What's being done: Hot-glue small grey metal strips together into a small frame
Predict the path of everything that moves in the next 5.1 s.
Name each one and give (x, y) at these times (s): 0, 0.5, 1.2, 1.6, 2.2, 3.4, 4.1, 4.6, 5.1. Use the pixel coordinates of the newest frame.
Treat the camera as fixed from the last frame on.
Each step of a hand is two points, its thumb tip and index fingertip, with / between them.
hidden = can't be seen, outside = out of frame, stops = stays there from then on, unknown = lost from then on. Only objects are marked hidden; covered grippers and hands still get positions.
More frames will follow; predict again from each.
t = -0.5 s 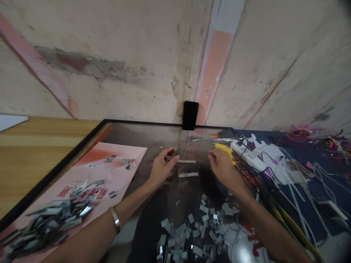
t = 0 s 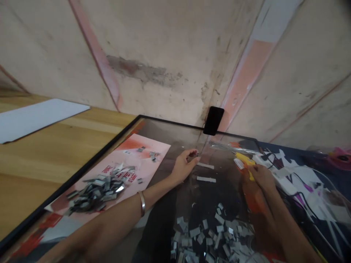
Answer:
yellow hot glue gun: (246, 162) (243, 141) (217, 136) (214, 138) stops
right hand: (249, 166)/(251, 173) (245, 148)/(245, 153) (222, 143)/(226, 136) stops

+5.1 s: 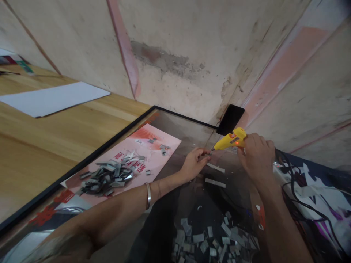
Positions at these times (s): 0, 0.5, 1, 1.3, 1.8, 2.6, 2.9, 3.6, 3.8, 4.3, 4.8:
yellow hot glue gun: (231, 140) (231, 140) (231, 140) (234, 138) (234, 140) (233, 141) (238, 138) (249, 145) (263, 155) (268, 174) (264, 175)
left hand: (210, 158)/(211, 154) (210, 158)/(211, 155) (210, 158)/(211, 155) (210, 158)/(212, 155) (210, 158)/(212, 154) (210, 158)/(212, 155) (210, 158)/(212, 154) (211, 160)/(210, 153) (211, 161)/(210, 153) (210, 163)/(210, 152) (203, 163)/(210, 152)
right hand: (242, 146)/(244, 141) (241, 147)/(243, 142) (241, 148)/(243, 143) (242, 146)/(246, 141) (243, 146)/(245, 143) (242, 149)/(244, 144) (244, 147)/(248, 142) (250, 157)/(251, 151) (265, 167)/(265, 162) (271, 183)/(268, 181) (272, 184)/(274, 179)

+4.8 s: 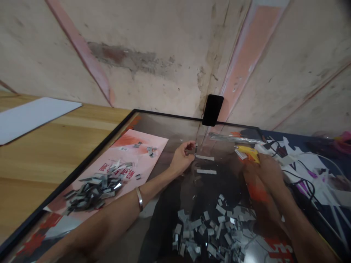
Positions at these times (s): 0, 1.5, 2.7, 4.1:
long grey metal strip: (206, 172) (202, 141) stops
left hand: (192, 155)/(196, 144) (198, 149)/(197, 143) stops
right hand: (258, 161)/(259, 156) (208, 143)/(206, 141) (207, 143)/(203, 141) (206, 144)/(202, 142)

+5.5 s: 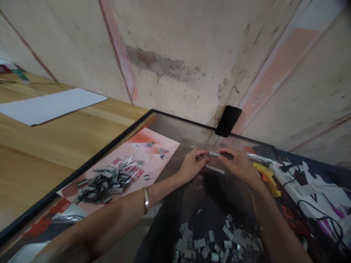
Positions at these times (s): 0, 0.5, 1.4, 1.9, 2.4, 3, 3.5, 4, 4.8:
long grey metal strip: (214, 154) (222, 151) (221, 153) (224, 151) (229, 152) (217, 179) (208, 197) (218, 210) (218, 210)
small grey metal strip: (203, 156) (205, 156) (204, 156) (204, 156) (203, 157) (202, 156) (199, 155) (201, 164) (220, 175)
left hand: (209, 159)/(210, 154) (210, 159)/(211, 154) (210, 159)/(210, 154) (210, 159)/(210, 154) (211, 161)/(210, 153) (209, 158)/(209, 156) (203, 157)/(206, 154) (201, 165)/(200, 164) (218, 180)/(215, 178)
right hand: (221, 156)/(217, 154) (222, 153)/(221, 149) (213, 156)/(214, 154) (216, 154)/(216, 152) (221, 155)/(220, 153) (217, 182)/(216, 181) (210, 202)/(206, 197) (217, 188)/(217, 189) (222, 182)/(219, 184)

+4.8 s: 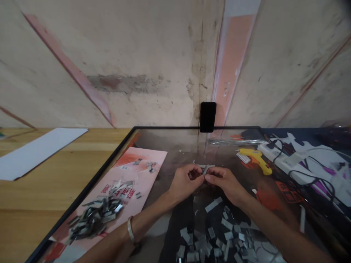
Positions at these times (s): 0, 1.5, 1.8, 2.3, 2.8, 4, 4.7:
small grey metal strip: (205, 171) (220, 163) (211, 166) (229, 153) (222, 153) (196, 155) (194, 154)
left hand: (205, 176)/(203, 175) (198, 169)/(201, 162) (214, 183)/(215, 180) (216, 195)/(219, 196) (194, 164)/(193, 159) (194, 161)/(194, 157) (189, 156)/(189, 152)
right hand: (206, 177)/(206, 180) (221, 161)/(220, 162) (214, 170)/(214, 166) (232, 153)/(231, 153) (223, 158)/(223, 153) (194, 159)/(194, 151) (197, 156)/(197, 151)

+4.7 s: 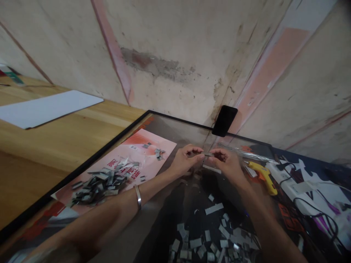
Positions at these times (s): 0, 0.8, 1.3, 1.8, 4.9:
small grey metal strip: (208, 155) (203, 150) (203, 152) (204, 152) (198, 160)
left hand: (203, 155)/(203, 151) (202, 153)/(203, 152) (202, 153)/(201, 155) (202, 154)/(202, 155) (202, 167)/(202, 159)
right hand: (211, 158)/(210, 152) (213, 153)/(206, 161) stops

